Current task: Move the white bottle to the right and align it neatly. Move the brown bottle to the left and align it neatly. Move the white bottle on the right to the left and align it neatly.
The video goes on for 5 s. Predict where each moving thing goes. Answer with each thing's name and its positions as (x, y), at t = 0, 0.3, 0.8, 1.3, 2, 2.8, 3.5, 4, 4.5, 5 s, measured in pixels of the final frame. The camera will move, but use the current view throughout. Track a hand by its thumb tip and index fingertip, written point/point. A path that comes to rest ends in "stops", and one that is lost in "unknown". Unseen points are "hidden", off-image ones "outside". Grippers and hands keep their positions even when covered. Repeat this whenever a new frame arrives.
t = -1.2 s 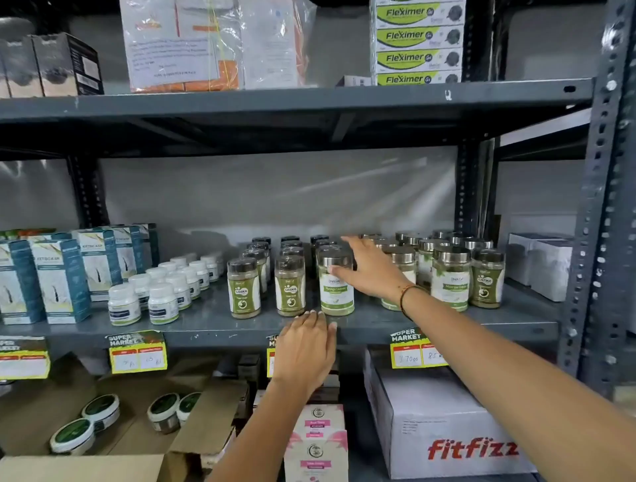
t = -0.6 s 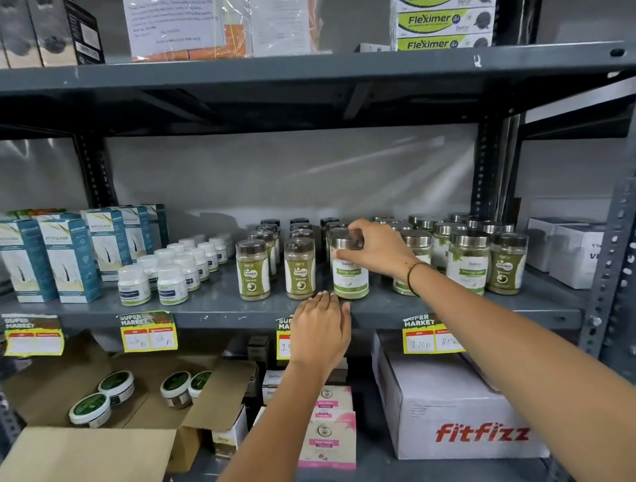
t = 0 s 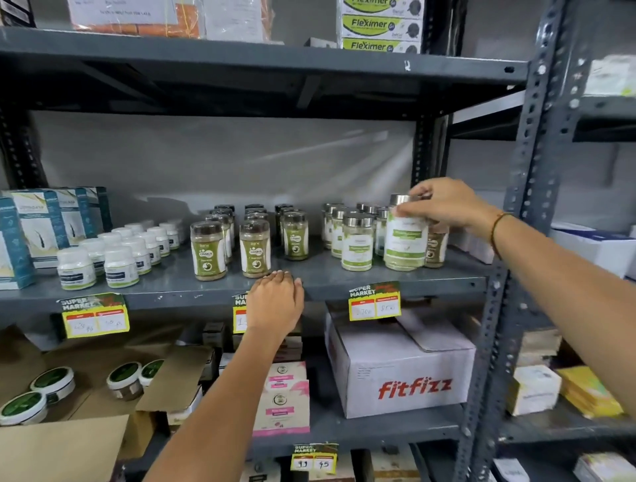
white-labelled jar with silver lid: (405, 235) (467, 246) stops
brown jar with olive label and dark lid: (435, 242) (435, 242) (435, 242) (435, 242) (433, 242) (397, 168) (303, 247) stops
right hand: (392, 208)/(405, 203) (443, 227)/(468, 224) (451, 230)/(478, 235) (447, 210)/(473, 196) (424, 232)/(426, 214) (389, 164)/(389, 138) (296, 237)/(290, 218) (297, 240)/(291, 216) (356, 216)/(359, 197) (454, 227)/(467, 220)

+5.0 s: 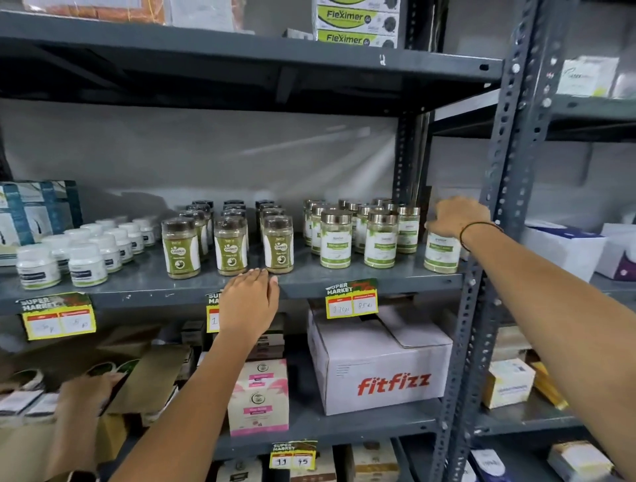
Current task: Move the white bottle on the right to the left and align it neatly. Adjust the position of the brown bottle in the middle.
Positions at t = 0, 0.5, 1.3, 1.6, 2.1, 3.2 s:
white-labelled jar with silver lid: (442, 244) (424, 240) stops
right hand: (431, 224)/(443, 218) (412, 230)/(419, 213) (387, 202)/(398, 189) (368, 226)/(376, 209) (368, 227)/(377, 211) (267, 239)/(272, 212)

